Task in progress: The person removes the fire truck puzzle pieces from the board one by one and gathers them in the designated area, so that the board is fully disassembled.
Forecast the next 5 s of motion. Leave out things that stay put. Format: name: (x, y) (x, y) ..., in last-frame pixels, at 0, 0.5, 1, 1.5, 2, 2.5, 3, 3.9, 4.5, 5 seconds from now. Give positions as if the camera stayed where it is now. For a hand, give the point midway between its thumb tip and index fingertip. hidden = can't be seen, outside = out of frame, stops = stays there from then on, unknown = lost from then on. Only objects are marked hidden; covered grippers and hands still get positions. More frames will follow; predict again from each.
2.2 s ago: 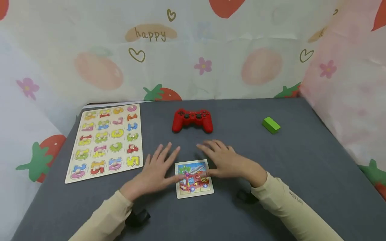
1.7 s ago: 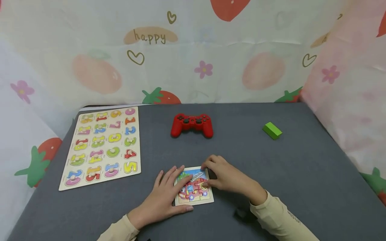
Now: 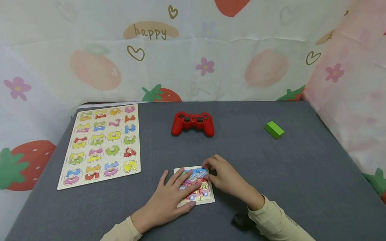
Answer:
blue corner puzzle piece with white ladder: (201, 173) (203, 173) (234, 166) (243, 167) stops
right hand: (200, 169) (203, 164) (231, 158) (239, 159) (228, 165) (202, 181) (203, 180) (202, 180) (203, 177) (204, 174)

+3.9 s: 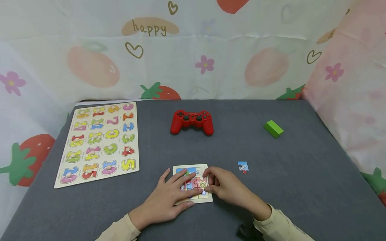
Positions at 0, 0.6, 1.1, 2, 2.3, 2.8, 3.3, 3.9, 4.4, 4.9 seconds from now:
red puzzle piece with yellow hose reel: (203, 183) (202, 182) (202, 183) (246, 182) stops
right hand: (201, 179) (202, 176) (203, 173) (245, 173) (244, 172) (241, 175) (240, 173) (204, 185) stops

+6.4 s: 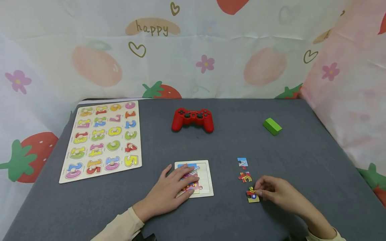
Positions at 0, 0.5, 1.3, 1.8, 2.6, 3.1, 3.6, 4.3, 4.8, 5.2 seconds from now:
blue sky puzzle piece with green tab: (192, 166) (192, 166) (192, 166) (192, 166) (192, 168) (192, 167) (203, 162) (228, 163) stops
right hand: (248, 186) (247, 185) (219, 167) (196, 165) (195, 166) (195, 164) (206, 159) (230, 159) (227, 160) (226, 161)

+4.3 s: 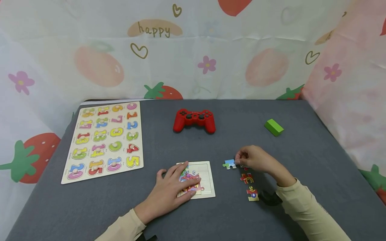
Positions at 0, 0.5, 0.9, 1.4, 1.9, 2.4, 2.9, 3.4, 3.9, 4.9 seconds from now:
corner puzzle piece with green tree: (185, 171) (185, 171) (185, 171) (185, 171) (185, 171) (185, 171) (183, 170) (183, 170) (195, 160) (215, 164)
left hand: (195, 181) (195, 180) (194, 177) (192, 175) (189, 177) (188, 177) (188, 176) (188, 176) (188, 177) (184, 170)
right hand: (232, 160) (228, 161) (228, 162) (205, 160) (188, 168) (187, 168) (187, 169) (186, 169) (198, 160) (216, 164)

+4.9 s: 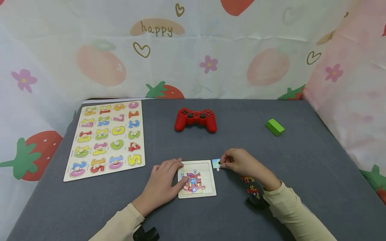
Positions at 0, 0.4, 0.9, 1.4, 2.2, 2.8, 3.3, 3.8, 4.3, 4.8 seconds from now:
red puzzle piece with blue window: (195, 179) (195, 179) (195, 179) (195, 179) (195, 179) (195, 179) (195, 179) (203, 172) (236, 176) (235, 177)
right hand: (218, 163) (216, 163) (217, 163) (213, 166) (196, 174) (195, 173) (196, 173) (204, 165) (232, 168) (232, 172)

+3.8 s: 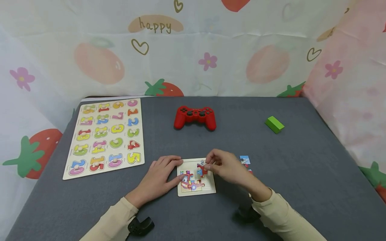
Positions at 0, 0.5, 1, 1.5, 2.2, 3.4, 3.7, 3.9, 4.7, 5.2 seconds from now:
red puzzle piece with blue window: (202, 170) (235, 174) stops
red puzzle piece with front wheel: (196, 187) (196, 187) (196, 187) (196, 187) (196, 187) (195, 187) (194, 186) (195, 187) (238, 190) (238, 191)
right hand: (203, 163) (232, 166) (231, 169) (231, 172) (228, 172) (196, 181) (197, 179) (198, 178) (236, 181) (236, 186)

